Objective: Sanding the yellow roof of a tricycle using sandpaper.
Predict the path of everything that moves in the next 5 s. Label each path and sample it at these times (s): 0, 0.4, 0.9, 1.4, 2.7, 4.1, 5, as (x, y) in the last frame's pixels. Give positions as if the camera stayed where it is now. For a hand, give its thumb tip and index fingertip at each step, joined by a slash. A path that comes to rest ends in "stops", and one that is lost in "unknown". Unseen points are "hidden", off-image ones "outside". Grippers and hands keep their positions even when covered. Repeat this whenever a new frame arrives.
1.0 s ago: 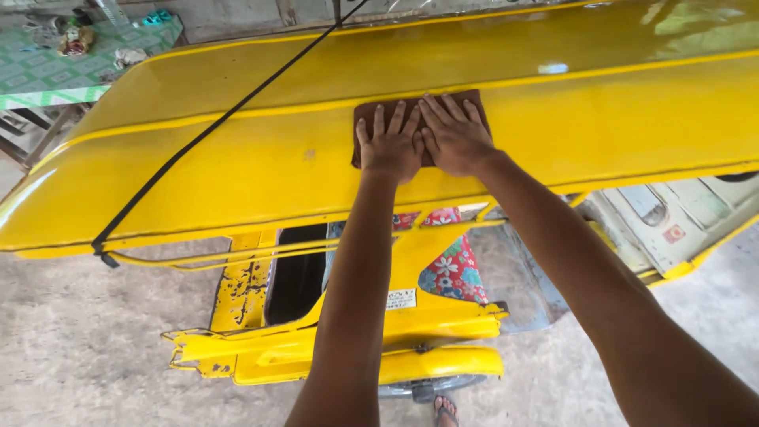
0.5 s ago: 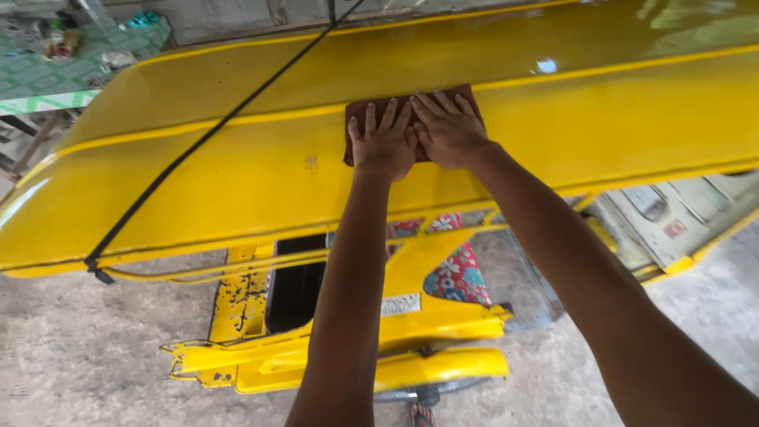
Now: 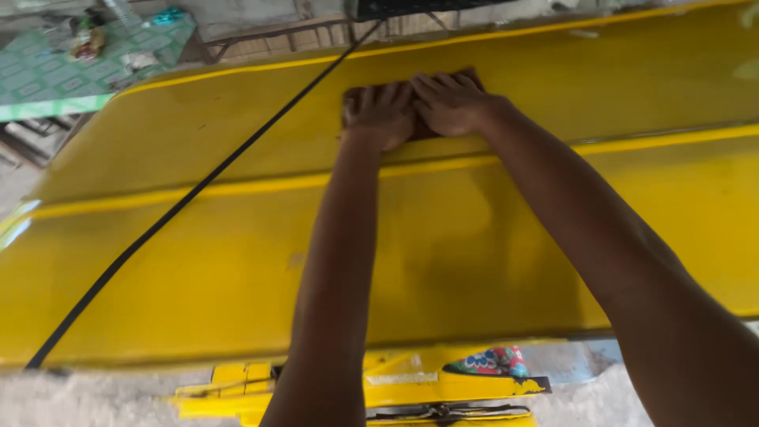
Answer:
brown sandpaper sheet: (414, 106) (397, 84) (408, 125) (398, 268) (356, 110) (308, 323) (431, 251)
left hand: (408, 113)/(402, 81) (396, 83)/(394, 60) (404, 133)/(402, 100) (397, 286)/(393, 238) (351, 113)/(349, 87) (301, 342)/(296, 292) (426, 268)/(425, 223)
right hand: (414, 108)/(414, 79) (400, 81)/(402, 58) (410, 125)/(412, 93) (404, 280)/(407, 227) (358, 115)/(355, 92) (303, 333)/(305, 280) (434, 261)/(433, 212)

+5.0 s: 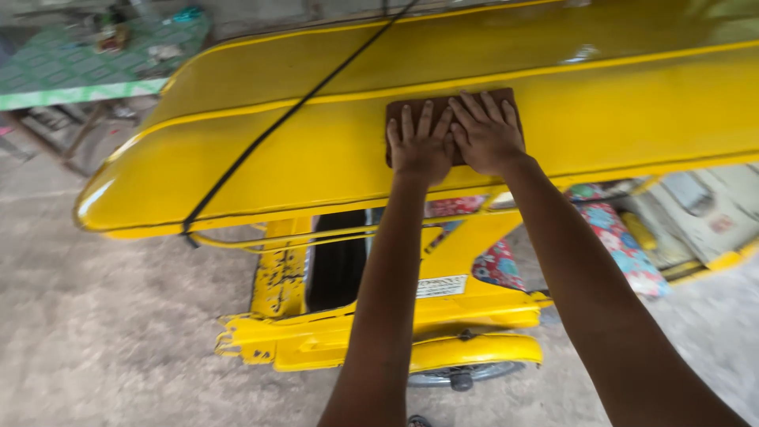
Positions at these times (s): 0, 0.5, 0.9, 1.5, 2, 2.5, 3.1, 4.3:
brown sandpaper sheet: (453, 128) (500, 140) (499, 83) (488, 61) (490, 99) (497, 158) (504, 77) (523, 89)
left hand: (450, 140)/(448, 110) (497, 153)/(497, 120) (495, 89)/(491, 63) (491, 62)/(481, 46) (489, 108)/(482, 82) (496, 171)/(493, 137) (503, 82)/(497, 57) (522, 97)/(515, 70)
right hand: (456, 132)/(454, 99) (502, 142)/(506, 107) (501, 79)/(500, 53) (494, 57)/(488, 37) (493, 99)/(490, 72) (501, 158)/(503, 124) (505, 72)/(504, 49) (524, 89)/(524, 63)

